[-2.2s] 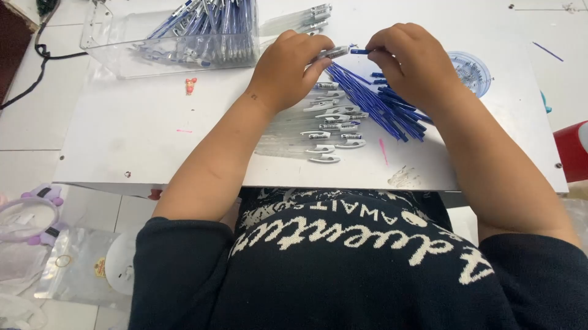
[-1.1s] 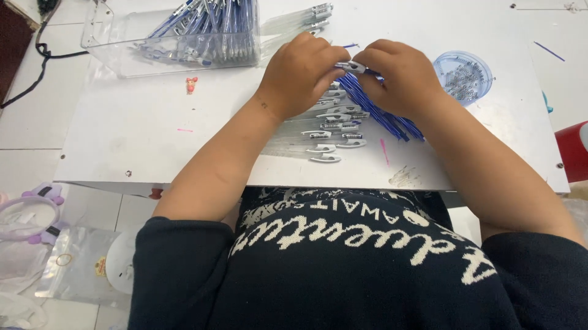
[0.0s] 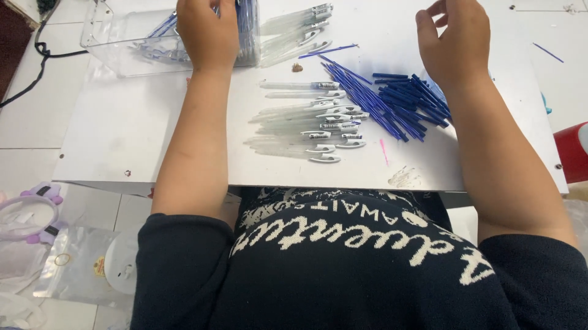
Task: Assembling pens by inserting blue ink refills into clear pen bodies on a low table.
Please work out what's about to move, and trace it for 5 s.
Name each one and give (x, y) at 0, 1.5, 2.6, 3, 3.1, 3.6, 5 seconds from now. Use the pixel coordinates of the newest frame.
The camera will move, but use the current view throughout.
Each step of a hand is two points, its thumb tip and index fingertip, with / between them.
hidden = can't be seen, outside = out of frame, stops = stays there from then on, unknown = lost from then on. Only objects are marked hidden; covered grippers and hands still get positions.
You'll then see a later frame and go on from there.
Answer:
clear pen body with white clip: (303, 85) (323, 60) (339, 66) (329, 42) (328, 41) (318, 36) (324, 46)
left hand: outside/(220, 10) (312, 66)/(313, 64) (328, 71)/(332, 67) (317, 53)/(321, 47) (316, 52)/(320, 47) (306, 49)/(311, 39) (313, 56)/(315, 50)
right hand: (425, 12)/outside (454, 64)/(448, 68) (365, 67)/(366, 65) (368, 72)/(368, 70) (368, 77)/(368, 78) (406, 31)/(406, 36) (401, 55)/(399, 51)

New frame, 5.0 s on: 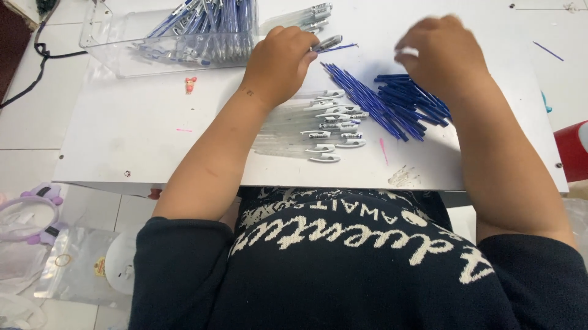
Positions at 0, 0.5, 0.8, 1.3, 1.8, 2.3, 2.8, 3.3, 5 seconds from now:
clear pen body with white clip: (324, 44) (328, 51) (330, 53) (337, 59) (339, 52) (341, 52) (342, 57) (341, 56) hidden
short dark blue pen plunger: hidden (373, 60) (363, 50) (366, 56) (365, 49) (371, 49) (370, 56) (382, 53) hidden
left hand: (313, 55)/(315, 49) (318, 61)/(319, 54) (321, 62)/(322, 54) (329, 66)/(329, 59) (327, 59)/(331, 52) (329, 60)/(333, 51) (332, 65)/(333, 56) (331, 64)/(333, 56) unknown
right hand: (401, 53)/(399, 49) (388, 58)/(386, 62) (381, 48)/(377, 46) (375, 50)/(365, 46) (374, 46)/(376, 33) (382, 38)/(379, 27) (377, 44)/(367, 41) (367, 55)/(367, 42) (439, 2)/outside

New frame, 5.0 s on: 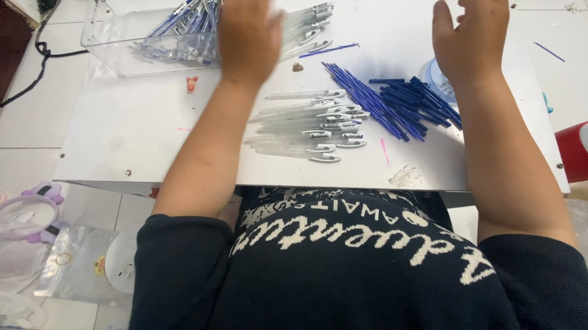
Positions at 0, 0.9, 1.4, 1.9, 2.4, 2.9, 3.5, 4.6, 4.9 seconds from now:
clear pen body with white clip: hidden (311, 45) (320, 34) (324, 35) (338, 48) (342, 53) (342, 35) (340, 34) (345, 39)
thin blue ink refill: (328, 50) (328, 50) (328, 50) (328, 50) (328, 50) (328, 50) (328, 50) (345, 51) (357, 44)
right hand: (442, 3)/outside (445, 78)/(453, 83) (441, 72)/(454, 81) (449, 63)/(458, 74) (412, 50)/(415, 49) (393, 55)/(392, 54) (405, 22)/(393, 13) (365, 60)/(361, 36) (372, 49)/(372, 47)

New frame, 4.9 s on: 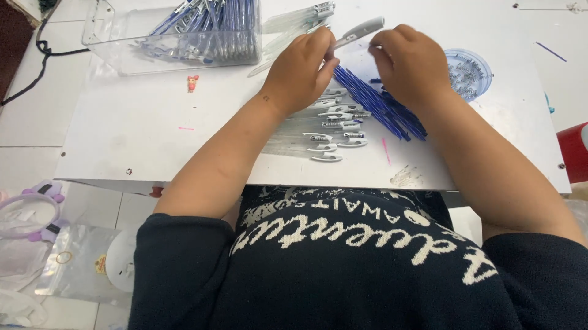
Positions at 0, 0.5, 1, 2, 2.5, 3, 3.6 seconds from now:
clear pen body with white clip: (347, 38) (337, 36) (349, 46) (343, 35) (342, 34) (352, 52) (351, 49)
thin blue ink refill: (364, 40) (414, 12) (404, 28) (376, 25) (376, 26) hidden hidden
short dark blue pen plunger: hidden hidden hidden (389, 27) (389, 27) (394, 49) hidden
left hand: (334, 61)/(326, 57) (333, 47)/(310, 62) (336, 59)/(322, 62) (326, 49)/(329, 47) (325, 50)/(328, 43) (332, 61)/(338, 53) (331, 60)/(341, 48)
right hand: (375, 47)/(374, 46) (433, 6)/(422, 6) (380, 42)/(377, 46) (395, 28)/(391, 26) (398, 27)/(392, 25) (374, 52)/(374, 30) (386, 39)/(388, 55)

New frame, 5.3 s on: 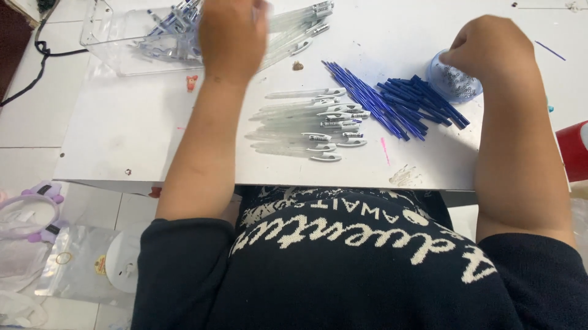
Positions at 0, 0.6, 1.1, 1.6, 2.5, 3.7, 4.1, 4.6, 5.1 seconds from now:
clear pen body with white clip: (306, 93) (321, 85) (329, 70) (332, 61) (338, 60) (332, 39) (328, 31) (332, 49) (332, 36)
thin blue ink refill: hidden hidden hidden hidden hidden hidden (376, 33) (369, 49) (383, 25)
right hand: (445, 58)/(454, 57) (451, 74)/(446, 74) (447, 74)/(439, 66) (450, 63)/(440, 64) (438, 27)/(430, 29) (368, 77)/(373, 82) (394, 40)/(388, 47) (385, 46)/(382, 49) (400, 42)/(403, 14)

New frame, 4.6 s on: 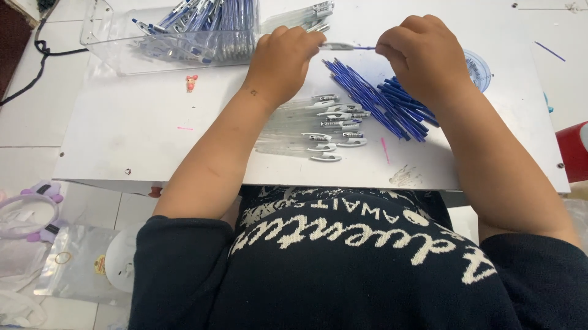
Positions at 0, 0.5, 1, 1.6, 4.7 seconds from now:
clear pen body with white clip: (333, 46) (333, 33) (332, 24) (344, 44) hidden
thin blue ink refill: (369, 48) (383, 23) (339, 20) hidden hidden
short dark blue pen plunger: hidden hidden (396, 82) (383, 41) hidden
left hand: (301, 53)/(320, 49) (300, 52)/(315, 45) (312, 40)/(315, 36) (327, 53)/(327, 51) unknown
right hand: (385, 45)/(381, 48) (400, 41)/(403, 13) (399, 81)/(397, 76) (383, 44)/(380, 40) (436, 6)/outside

